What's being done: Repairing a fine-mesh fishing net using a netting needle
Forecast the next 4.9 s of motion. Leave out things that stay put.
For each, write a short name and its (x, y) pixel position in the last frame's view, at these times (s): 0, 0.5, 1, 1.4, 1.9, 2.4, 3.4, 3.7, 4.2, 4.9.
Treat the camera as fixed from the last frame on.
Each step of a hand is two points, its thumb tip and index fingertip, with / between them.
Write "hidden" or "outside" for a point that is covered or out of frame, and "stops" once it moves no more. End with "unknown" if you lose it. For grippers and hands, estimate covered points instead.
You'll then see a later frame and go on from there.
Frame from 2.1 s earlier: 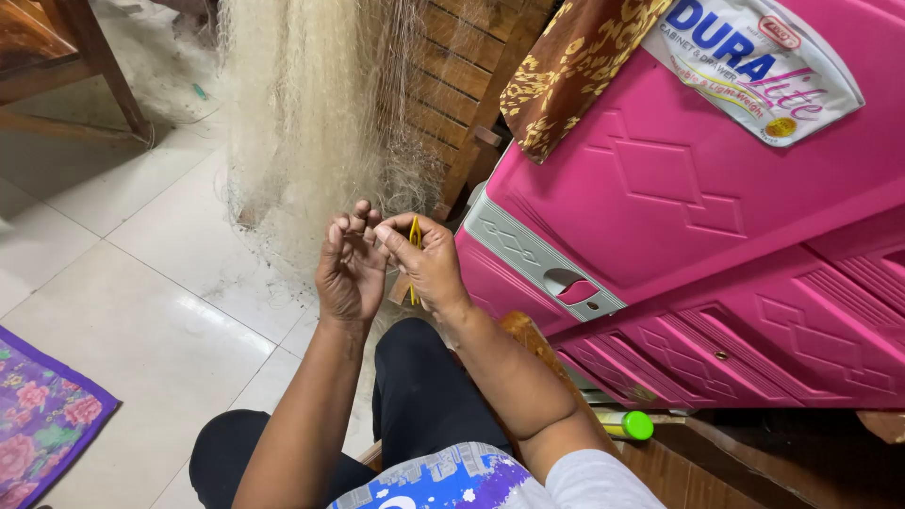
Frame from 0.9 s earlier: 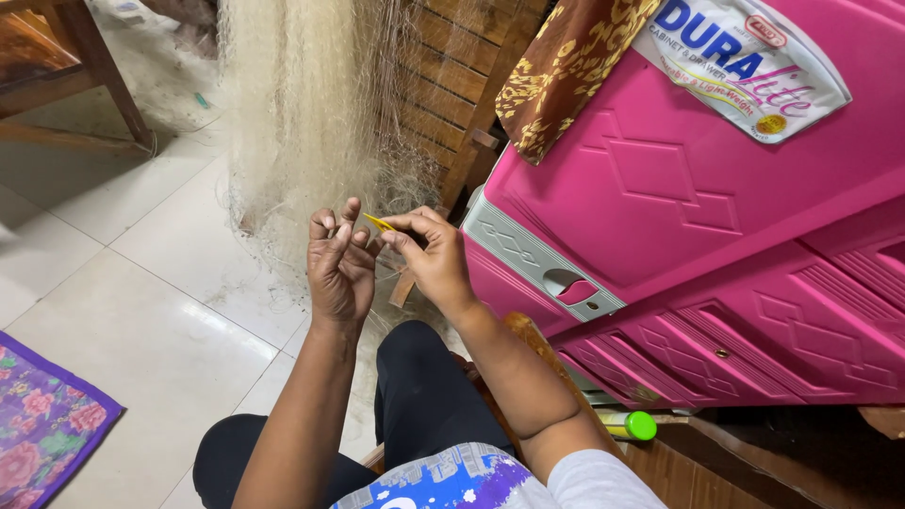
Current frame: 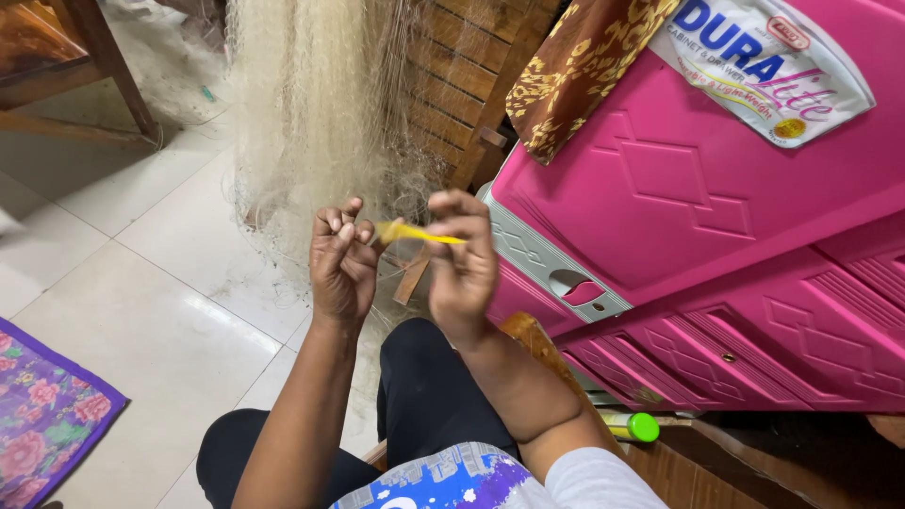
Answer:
yellow netting needle: (421, 235) (452, 296) (431, 358) (412, 356) (409, 345) (414, 163) (385, 176) (374, 234) (377, 238) (465, 278)
left hand: (349, 224)/(335, 229) (332, 222)/(319, 227) (353, 218)/(330, 224) (361, 212)/(330, 221) (355, 205)/(314, 218) (343, 198)/(313, 214) (362, 196)/(330, 205) (368, 196)/(333, 207) (372, 198)/(336, 211) (371, 199)/(337, 215)
right hand: (430, 232)/(426, 236) (428, 309)/(424, 277) (410, 351)/(392, 332) (393, 353)/(375, 329) (387, 344)/(369, 318) (389, 163)/(379, 167) (369, 222)/(369, 223) (360, 280)/(350, 276) (367, 284)/(355, 279) (458, 255)/(445, 238)

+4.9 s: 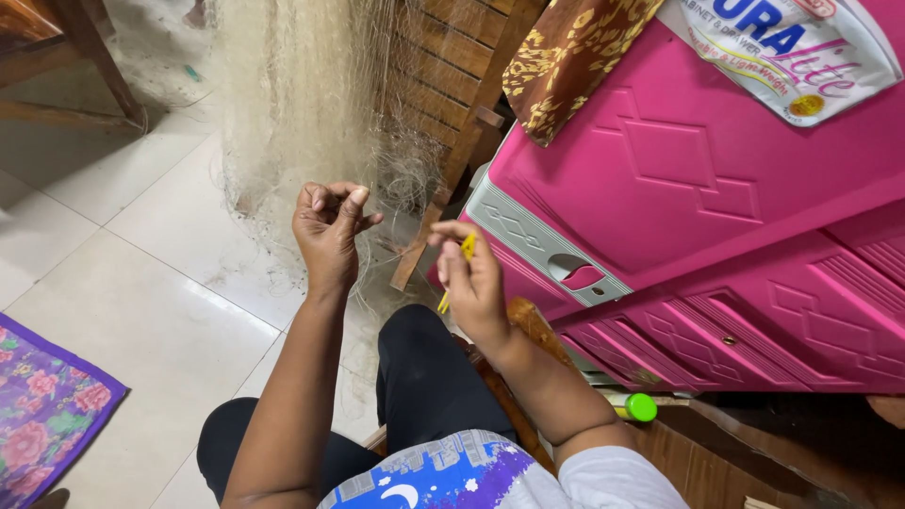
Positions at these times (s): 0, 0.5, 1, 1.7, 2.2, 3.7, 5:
yellow netting needle: (458, 269) (436, 264) (440, 286) (471, 252) (433, 264) (385, 169) (457, 259)
left hand: (359, 187)/(325, 204) (367, 190)/(332, 204) (341, 191)/(328, 208) (355, 202)/(331, 212) (355, 194)/(345, 198) (338, 194)/(330, 195) (336, 189)/(329, 190)
right hand: (451, 244)/(437, 227) (405, 247)/(393, 238) (408, 261)/(394, 251) (434, 227)/(421, 221) (396, 243)/(378, 232) (394, 157)/(374, 169) (439, 273)/(441, 246)

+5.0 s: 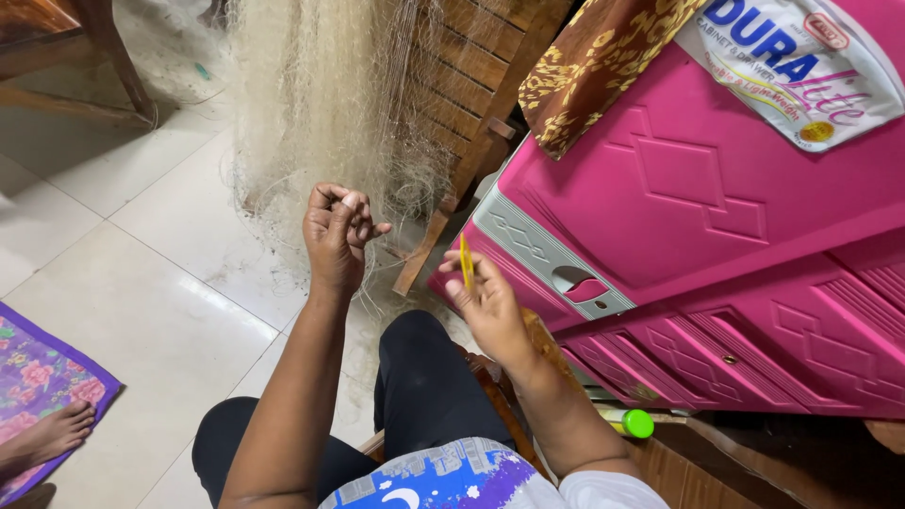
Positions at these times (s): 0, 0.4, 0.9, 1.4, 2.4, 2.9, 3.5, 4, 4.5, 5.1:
yellow netting needle: (467, 267) (455, 324) (379, 347) (376, 354) (431, 327) (446, 321) (423, 335) (444, 261) (432, 229) (432, 243)
white fine-mesh fishing net: (327, 123) (330, 123) (335, 123) (332, 123) (324, 120) (297, 136) (295, 145) (311, 130) (334, 126) (337, 132)
left hand: (352, 193)/(344, 194) (360, 199)/(347, 197) (364, 220)/(338, 193) (350, 203)/(365, 190) (360, 205)/(310, 206) (367, 214)/(312, 208) (375, 202)/(325, 197) (336, 221)/(320, 209) (315, 221)/(331, 213) (327, 225)/(331, 210)
right hand: (449, 280)/(451, 253) (434, 314)/(422, 308) (371, 322)/(356, 304) (371, 329)/(355, 319) (411, 300)/(401, 299) (420, 298)/(403, 296) (388, 310)/(380, 307) (424, 278)/(415, 234) (401, 230)/(395, 222) (404, 242)/(400, 241)

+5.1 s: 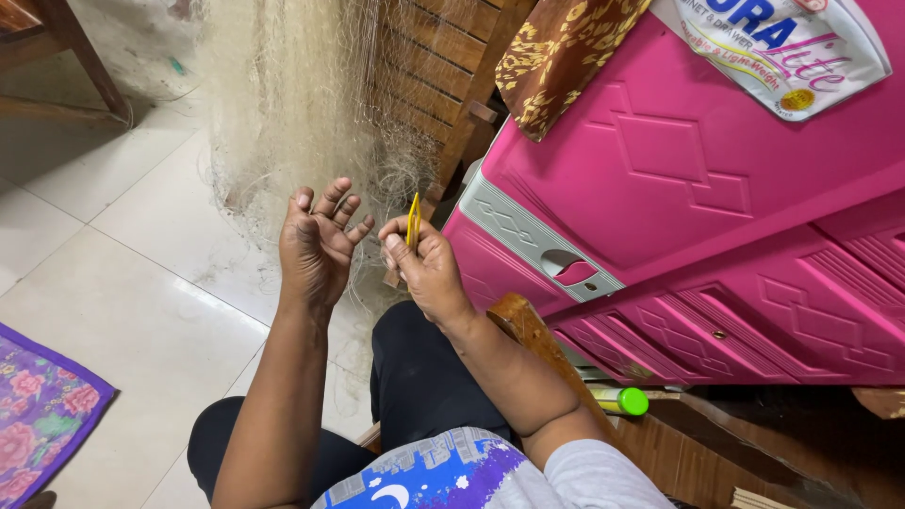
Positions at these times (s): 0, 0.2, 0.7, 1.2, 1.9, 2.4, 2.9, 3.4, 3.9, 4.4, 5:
yellow netting needle: (413, 232) (417, 232) (417, 228) (425, 232) (439, 212) (413, 209) (391, 215) (384, 232) (315, 382) (273, 422) (413, 159)
left hand: (301, 218)/(307, 203) (304, 214)/(310, 208) (296, 213)/(312, 210) (288, 219)/(305, 208) (337, 243)/(314, 210) (364, 245)/(317, 213) (334, 211)/(320, 208) (332, 205)/(337, 205) (340, 240)/(324, 218) (366, 232)/(315, 218) (310, 203)/(294, 212)
right hand: (384, 232)/(380, 231) (390, 231)/(386, 230) (388, 229)/(383, 227) (430, 243)/(410, 230) (431, 210)/(408, 205) (408, 213)/(393, 214) (394, 218)/(374, 214) (365, 250)/(358, 239) (310, 407)/(294, 408) (238, 483)/(210, 506) (366, 169)/(361, 175)

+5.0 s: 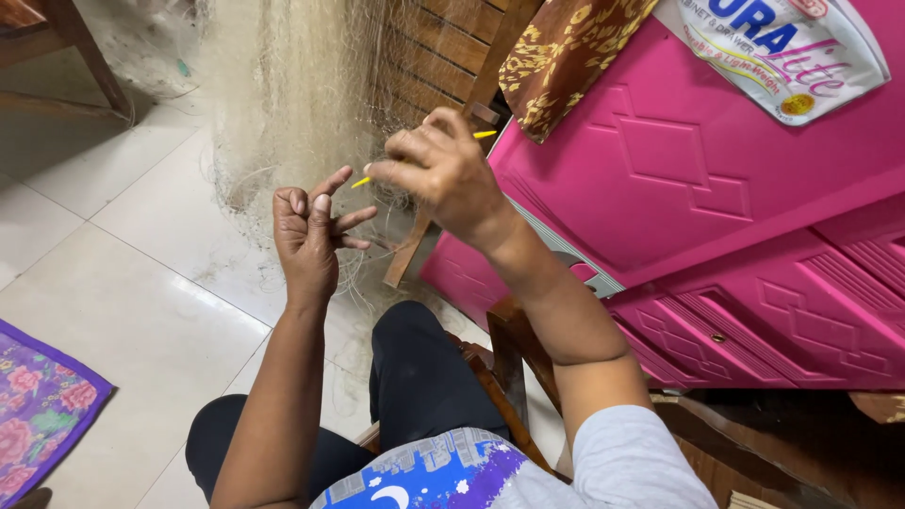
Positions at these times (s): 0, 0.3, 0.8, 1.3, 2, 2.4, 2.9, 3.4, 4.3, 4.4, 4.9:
yellow netting needle: (424, 157) (409, 147) (366, 199) (419, 173) (334, 310) (388, 332) (413, 362) (395, 384) (402, 380) (402, 380) (415, 222)
white fine-mesh fishing net: (307, 120) (310, 119) (309, 119) (312, 122) (326, 121) stops
left hand: (320, 199)/(304, 208) (319, 197)/(305, 207) (328, 197)/(313, 207) (334, 199)/(318, 211) (337, 208)/(315, 213) (327, 208)/(305, 213) (328, 208)/(306, 218) (333, 218)/(305, 226) (355, 238)/(322, 231) (365, 242)/(326, 233) (324, 249)/(323, 228)
right hand: (379, 165)/(373, 172) (364, 165)/(374, 169) (364, 195)/(350, 193) (410, 181)/(404, 158) (315, 307)/(297, 251) (364, 324)/(342, 278) (390, 353)/(373, 307) (374, 373)/(358, 337) (378, 374)/(364, 333) (375, 376)/(362, 330) (408, 228)/(397, 215)

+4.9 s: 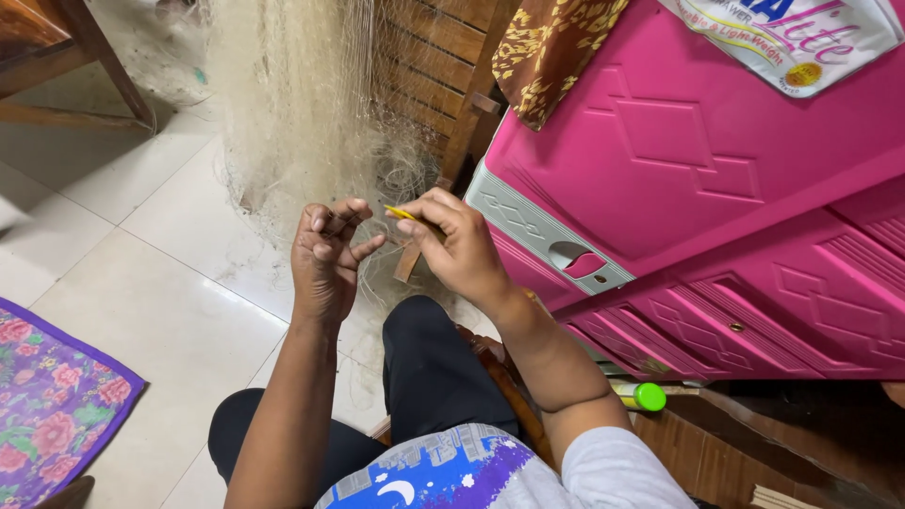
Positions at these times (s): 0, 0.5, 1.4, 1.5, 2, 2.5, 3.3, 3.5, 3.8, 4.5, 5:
yellow netting needle: (407, 216) (391, 220) (402, 205) (412, 196) (478, 172) (402, 159) (399, 169) (386, 178) (369, 195) (442, 278) (431, 329)
left hand: (318, 246)/(320, 225) (304, 224)/(332, 226) (356, 221)/(342, 223) (359, 220)/(338, 224) (356, 217)/(331, 222) (341, 197)/(317, 221) (341, 196)/(321, 214) (346, 197)/(325, 213) (349, 201)/(327, 218) (343, 195)/(321, 213) (331, 202)/(333, 209)
right hand: (400, 223)/(389, 209) (386, 223)/(387, 217) (393, 203)/(393, 196) (417, 196)/(416, 183) (490, 164)/(496, 159) (382, 181)/(365, 192) (366, 181)/(366, 182) (370, 184)/(355, 187) (348, 210)/(339, 217) (411, 277)/(410, 254) (402, 319)/(393, 316)

